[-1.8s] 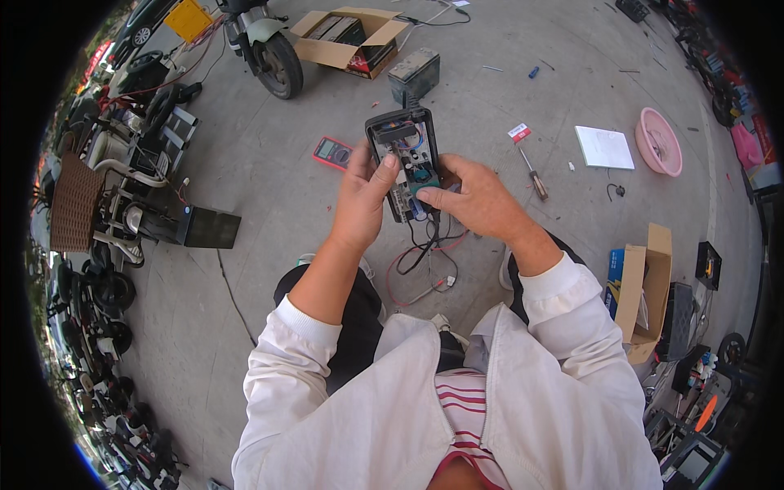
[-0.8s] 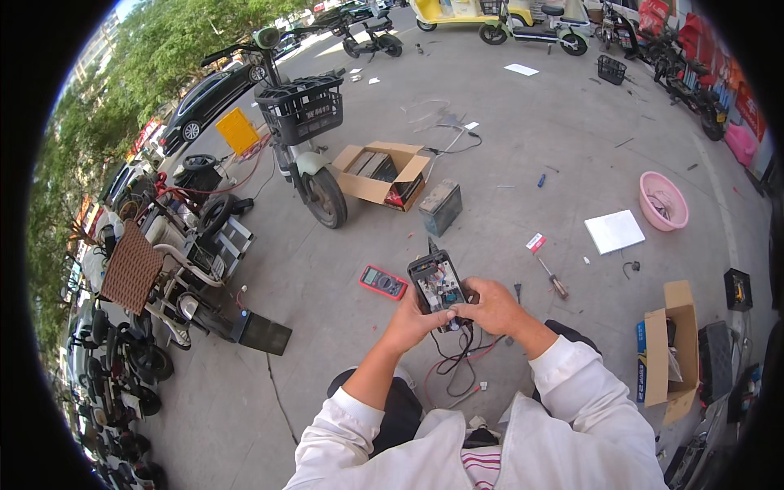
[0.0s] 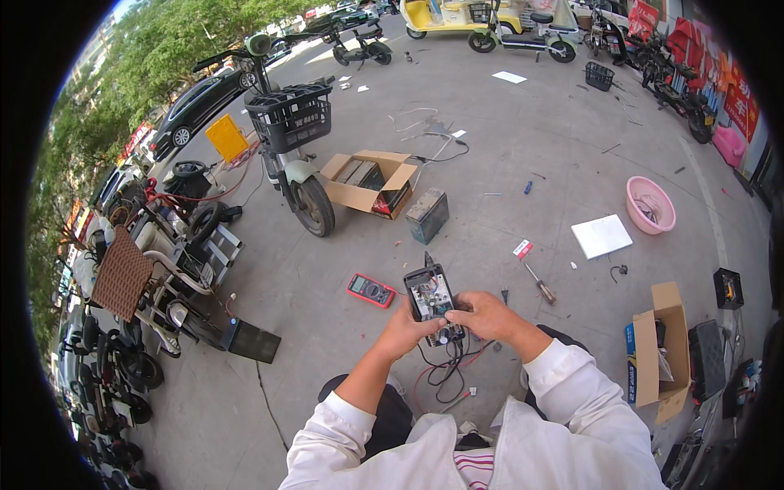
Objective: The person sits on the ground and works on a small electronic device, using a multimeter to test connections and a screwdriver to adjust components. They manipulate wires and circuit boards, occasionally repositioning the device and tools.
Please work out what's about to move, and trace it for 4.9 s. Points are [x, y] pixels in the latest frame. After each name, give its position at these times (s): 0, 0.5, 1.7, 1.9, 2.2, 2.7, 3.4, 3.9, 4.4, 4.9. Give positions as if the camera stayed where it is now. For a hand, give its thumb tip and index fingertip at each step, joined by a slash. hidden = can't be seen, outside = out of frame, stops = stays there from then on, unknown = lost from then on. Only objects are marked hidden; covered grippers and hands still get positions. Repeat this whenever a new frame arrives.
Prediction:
open black battery charger with circuit board and cords: [432, 303] [431, 304] [427, 303] [426, 297] [417, 299] [401, 311] [388, 298] [368, 280] [303, 288] [282, 301]
left hand: [444, 323]/[433, 293] [443, 322]/[432, 294] [437, 317]/[425, 291] [436, 314]/[428, 292] [419, 311]/[419, 293] [391, 325]/[410, 302] [371, 304]/[396, 289] [360, 277]/[370, 263] [296, 282]/[302, 278] [269, 297]/[280, 291]
right hand: [450, 315]/[449, 312] [448, 316]/[449, 312] [444, 313]/[444, 313] [443, 308]/[442, 309] [453, 282]/[453, 283] [500, 238]/[496, 233] [487, 263]/[483, 256] [448, 384]/[443, 371] [503, 342]/[504, 338] [513, 277]/[506, 281]

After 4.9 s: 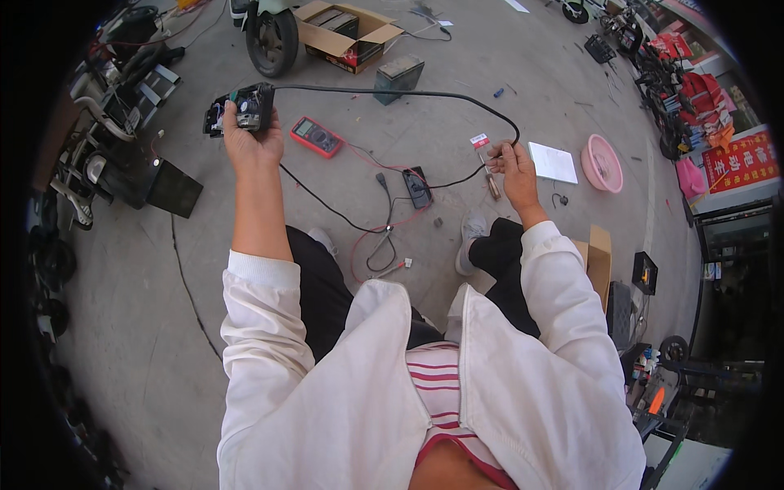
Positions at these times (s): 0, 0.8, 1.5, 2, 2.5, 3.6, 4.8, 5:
open black battery charger with circuit board and cords: [240, 111] [254, 117] [276, 98] outside hidden hidden hidden hidden
left hand: [228, 103]/[239, 101] [246, 105]/[253, 103] [264, 89]/[273, 98] outside unknown
right hand: [506, 146]/[495, 148] [476, 219]/[479, 214] [439, 249]/[435, 247] [532, 146]/[532, 148] outside unknown

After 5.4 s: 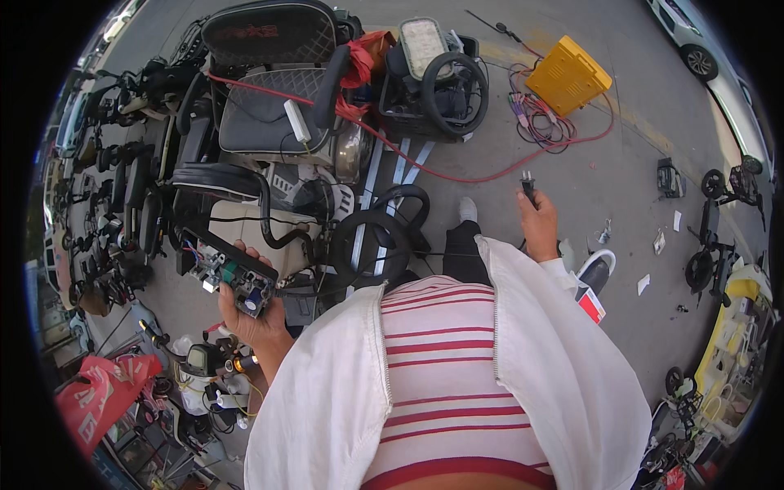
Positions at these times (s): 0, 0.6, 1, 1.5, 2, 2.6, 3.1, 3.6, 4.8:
open black battery charger with circuit board and cords: [230, 272] [269, 316] [323, 391] [323, 388] [284, 291] [282, 281] [294, 273] [293, 270] [304, 273]
white power strip: [298, 121] [298, 121] [298, 121] [298, 121] [318, 120] [312, 113] [298, 123] [298, 129] [311, 121]
left hand: [223, 282]/[234, 243] [278, 323]/[261, 290] [338, 396]/[311, 375] [329, 396]/[314, 374] [283, 322]/[267, 290] [283, 302]/[274, 277] [288, 298]/[281, 273] [290, 291]/[281, 267] [303, 297]/[292, 273]
right hand: [522, 195]/[519, 196] [469, 87]/[465, 96] [381, 106]/[380, 120] [294, 130]/[302, 130] [307, 122]/[325, 112] [310, 117]/[320, 109] [295, 106]/[297, 101] [284, 121]/[283, 119] [307, 109]/[308, 108]

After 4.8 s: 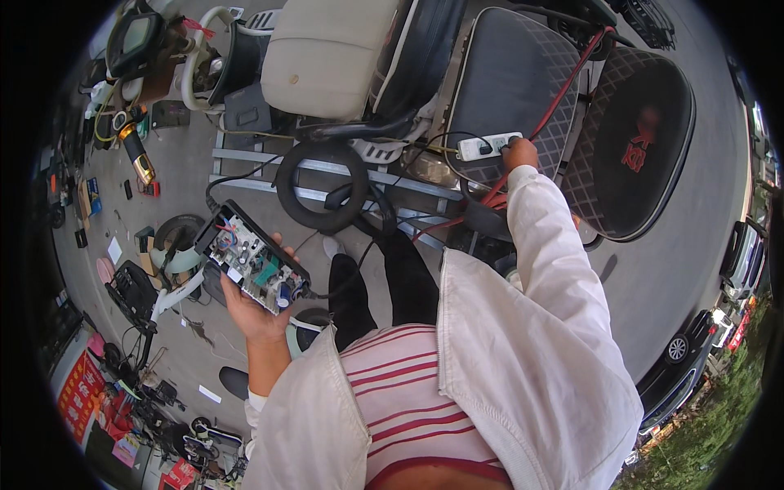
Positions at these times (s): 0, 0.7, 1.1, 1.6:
open black battery charger with circuit board and cords: [252, 258] [257, 256] [252, 287] [249, 297]
left hand: [224, 269]/[249, 233] [224, 263]/[257, 227] [223, 288]/[252, 255] [218, 298]/[256, 267]

